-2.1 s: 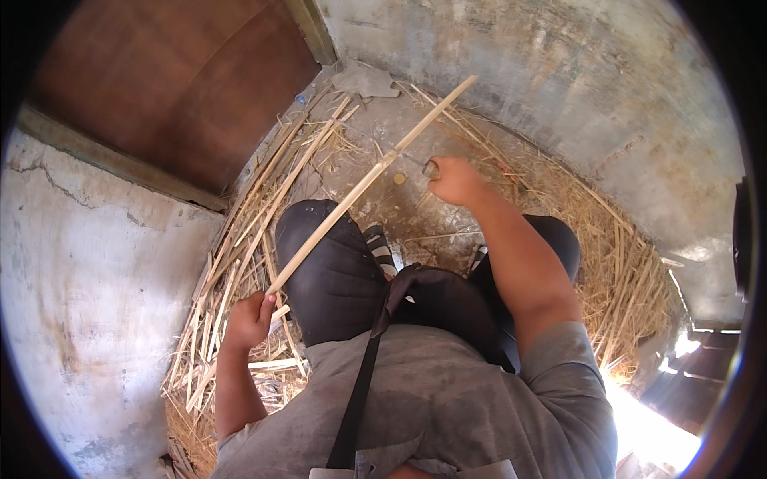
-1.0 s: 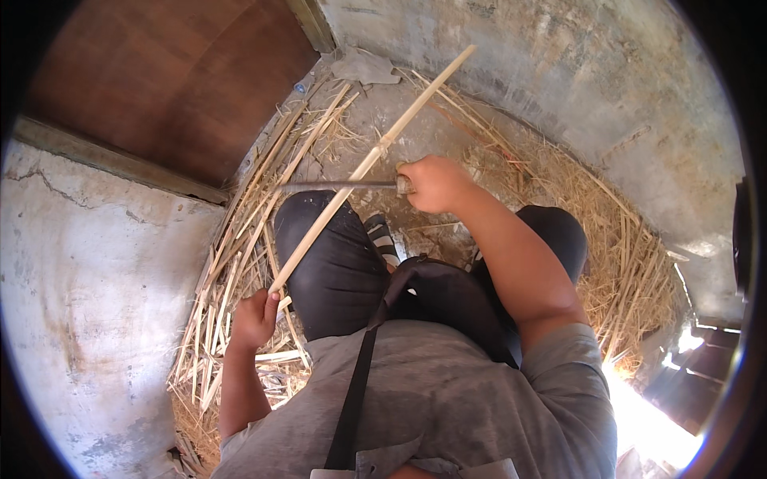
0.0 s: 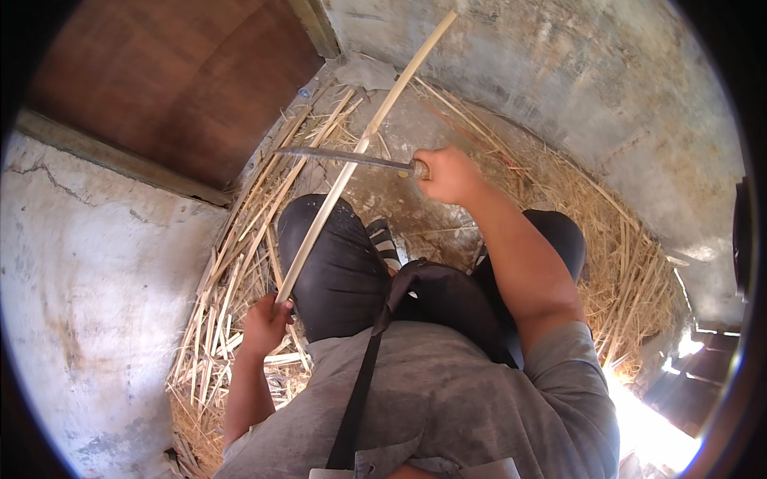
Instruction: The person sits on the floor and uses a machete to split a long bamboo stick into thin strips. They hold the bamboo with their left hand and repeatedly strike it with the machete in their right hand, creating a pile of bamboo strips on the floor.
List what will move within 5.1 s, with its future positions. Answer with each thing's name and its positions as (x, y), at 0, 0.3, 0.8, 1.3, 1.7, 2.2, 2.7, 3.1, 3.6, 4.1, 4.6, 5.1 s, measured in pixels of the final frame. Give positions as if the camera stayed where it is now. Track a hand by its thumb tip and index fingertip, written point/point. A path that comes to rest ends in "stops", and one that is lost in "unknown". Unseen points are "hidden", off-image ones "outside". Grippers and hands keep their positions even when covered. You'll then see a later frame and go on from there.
long flat bamboo strip: (352, 164) (357, 168) (360, 170) (362, 186) (364, 178) (358, 171) (358, 171) (363, 173) (356, 179) (352, 188) (356, 171) (355, 170)
machete: (355, 158) (344, 185) (353, 182) (386, 159) (338, 218) (350, 180) (338, 212) (443, 125) (433, 138) (404, 142) (391, 120) (420, 140)
left hand: (288, 301)/(284, 308) (287, 300)/(281, 309) (286, 304)/(282, 320) (289, 305)/(284, 322) (289, 301)/(285, 322) (286, 304)/(283, 324) (288, 301)/(285, 321) (286, 302)/(281, 323) (282, 299)/(278, 321) (284, 299)/(279, 321) (283, 304)/(278, 317) (283, 304)/(278, 314)
right hand: (424, 180)/(416, 162) (416, 187)/(406, 170) (410, 188)/(401, 174) (416, 188)/(408, 178) (408, 191)/(401, 182) (417, 185)/(409, 170) (404, 202)/(392, 189) (450, 145)/(453, 134) (445, 159)/(445, 147) (432, 169)/(433, 158) stops

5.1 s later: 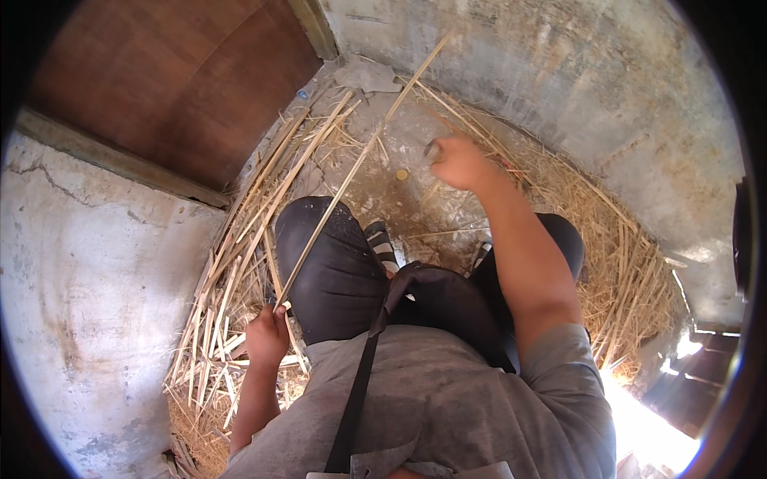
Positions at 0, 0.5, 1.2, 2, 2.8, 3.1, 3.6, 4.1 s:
long flat bamboo strip: (352, 174) (358, 180) (355, 190) (355, 183) (358, 180) (361, 201) (361, 201) (354, 195)
machete: (417, 143) (396, 164) (412, 136) (339, 188) (402, 138) (403, 151) (427, 143) (399, 154)
left hand: (281, 308)/(276, 318) (275, 304)/(269, 312) (269, 298)/(262, 308) (272, 301)/(267, 316) (278, 310)/(273, 325) (274, 318)/(270, 336) (274, 320)/(272, 327) (258, 312)/(252, 319)
right hand: (434, 170)/(427, 157) (425, 182)/(418, 168) (427, 171)/(424, 164) (411, 186)/(408, 173) (433, 169)/(430, 156) (433, 177)/(425, 166) (439, 168)/(435, 156) (436, 177)/(431, 163)

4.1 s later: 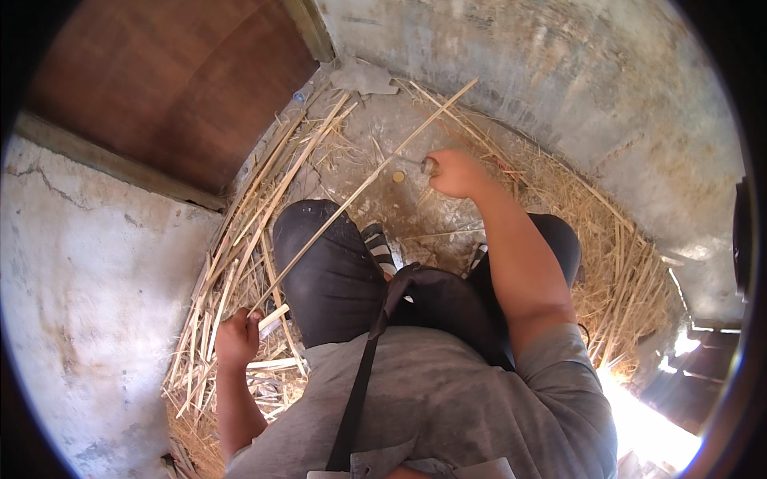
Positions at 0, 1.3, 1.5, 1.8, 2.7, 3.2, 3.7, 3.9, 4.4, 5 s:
long flat bamboo strip: (352, 198) (351, 197) (350, 198) (349, 189) (353, 175) (349, 179) (352, 188) (354, 183) (360, 188) (358, 193)
machete: (397, 157) (371, 169) (427, 123) (351, 180) (356, 162) (373, 174) (387, 157) (370, 178) (385, 154) (391, 158)
left hand: (256, 314)/(250, 321) (253, 310)/(249, 317) (252, 306)/(246, 315) (256, 311)/(249, 323) (291, 309)/(279, 313) stops
right hand: (434, 179)/(428, 166) (427, 178)/(426, 170) (451, 163)/(451, 156) (420, 187)/(415, 177) (419, 189)/(412, 173) (419, 192)/(409, 178) (425, 186)/(418, 170) (419, 193)/(410, 179) (425, 189)/(418, 178) (425, 182)/(422, 172)

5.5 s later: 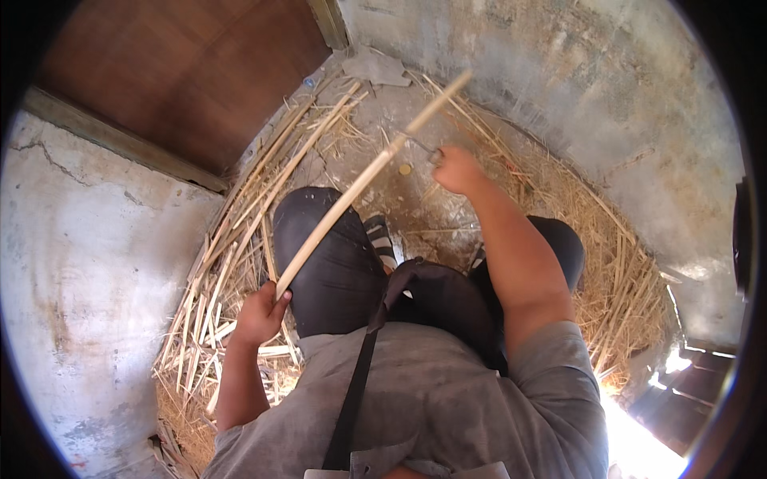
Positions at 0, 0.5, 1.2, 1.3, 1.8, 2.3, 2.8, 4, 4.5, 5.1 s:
long flat bamboo strip: (362, 182) (364, 169) (359, 181) (361, 178) (355, 183) (358, 188) (353, 181) (354, 180) (356, 169) (350, 170)
machete: (412, 139) (346, 188) (433, 137) (437, 138) (436, 131) (443, 136) (393, 161) (428, 142) (355, 177) (347, 193)
left hand: (287, 295)/(275, 302) (287, 296)/(277, 302) (283, 302)/(271, 308) (281, 301)/(268, 307) (276, 311)/(265, 319) (277, 315)/(267, 322) (278, 315)/(265, 323) (277, 308)/(263, 314) (281, 308)/(265, 317) (282, 307)/(272, 314)
right hand: (436, 172)/(431, 160) (413, 188)/(406, 179) (445, 165)/(444, 154) (447, 164)/(446, 154) (448, 160)/(449, 152) (453, 163)/(449, 151) (430, 177)/(423, 165) (440, 169)/(437, 158) (414, 187)/(410, 175) (405, 200)/(401, 189)

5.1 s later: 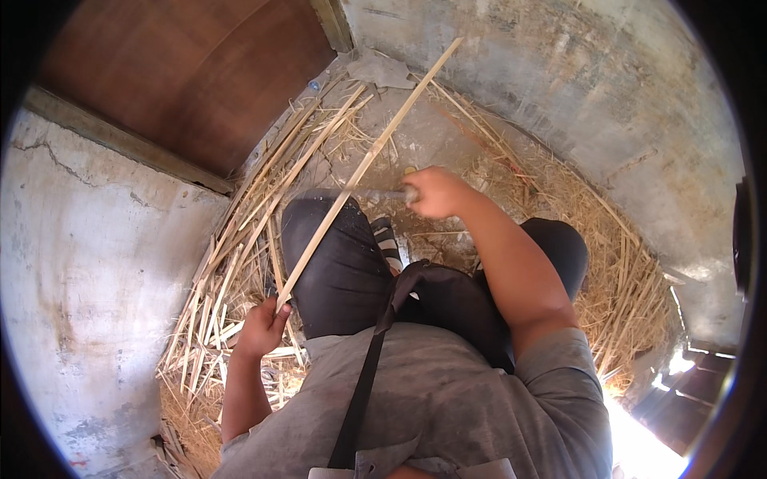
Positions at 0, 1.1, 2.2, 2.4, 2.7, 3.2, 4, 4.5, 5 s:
long flat bamboo strip: (360, 171) (376, 173) (375, 162) (374, 164) (372, 161) (372, 161) (378, 164) (370, 159) (362, 168)
machete: (356, 194) (399, 175) (403, 163) (431, 121) (344, 198) (347, 188) (421, 130) (408, 145) (361, 182)
left hand: (290, 307)/(280, 313) (295, 296)/(282, 306) (292, 287)/(283, 304) stops
right hand: (414, 202)/(410, 191) (433, 189)/(427, 174) (432, 180)/(427, 167) (452, 163)/(452, 151) (420, 199)/(413, 187) (421, 197)/(417, 180) (446, 170)/(444, 160) (429, 182)/(429, 168) (417, 198)/(415, 187)

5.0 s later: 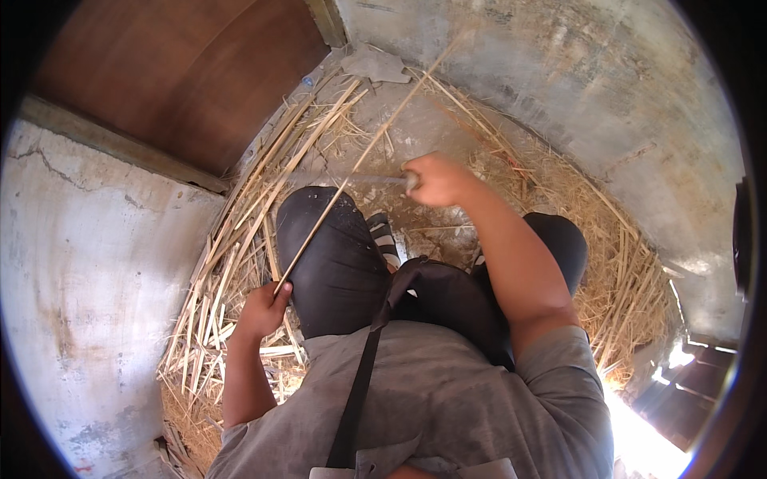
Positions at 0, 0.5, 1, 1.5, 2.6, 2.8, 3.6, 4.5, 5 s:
long flat bamboo strip: (357, 164) (366, 167) (365, 169) (366, 162) (371, 166) (369, 170) (372, 169) (372, 172) (372, 164)
machete: (356, 178) (336, 198) (342, 192) (382, 168) (408, 127) (374, 175) (350, 185) (410, 142) (398, 135)
right hand: (413, 193)/(411, 183) (413, 200)/(408, 186) (419, 193)/(412, 181) (425, 183)/(421, 172) (441, 168)/(441, 157) (426, 190)/(419, 178) (417, 194)/(413, 180) (438, 174)/(438, 161) (434, 174)/(432, 162)

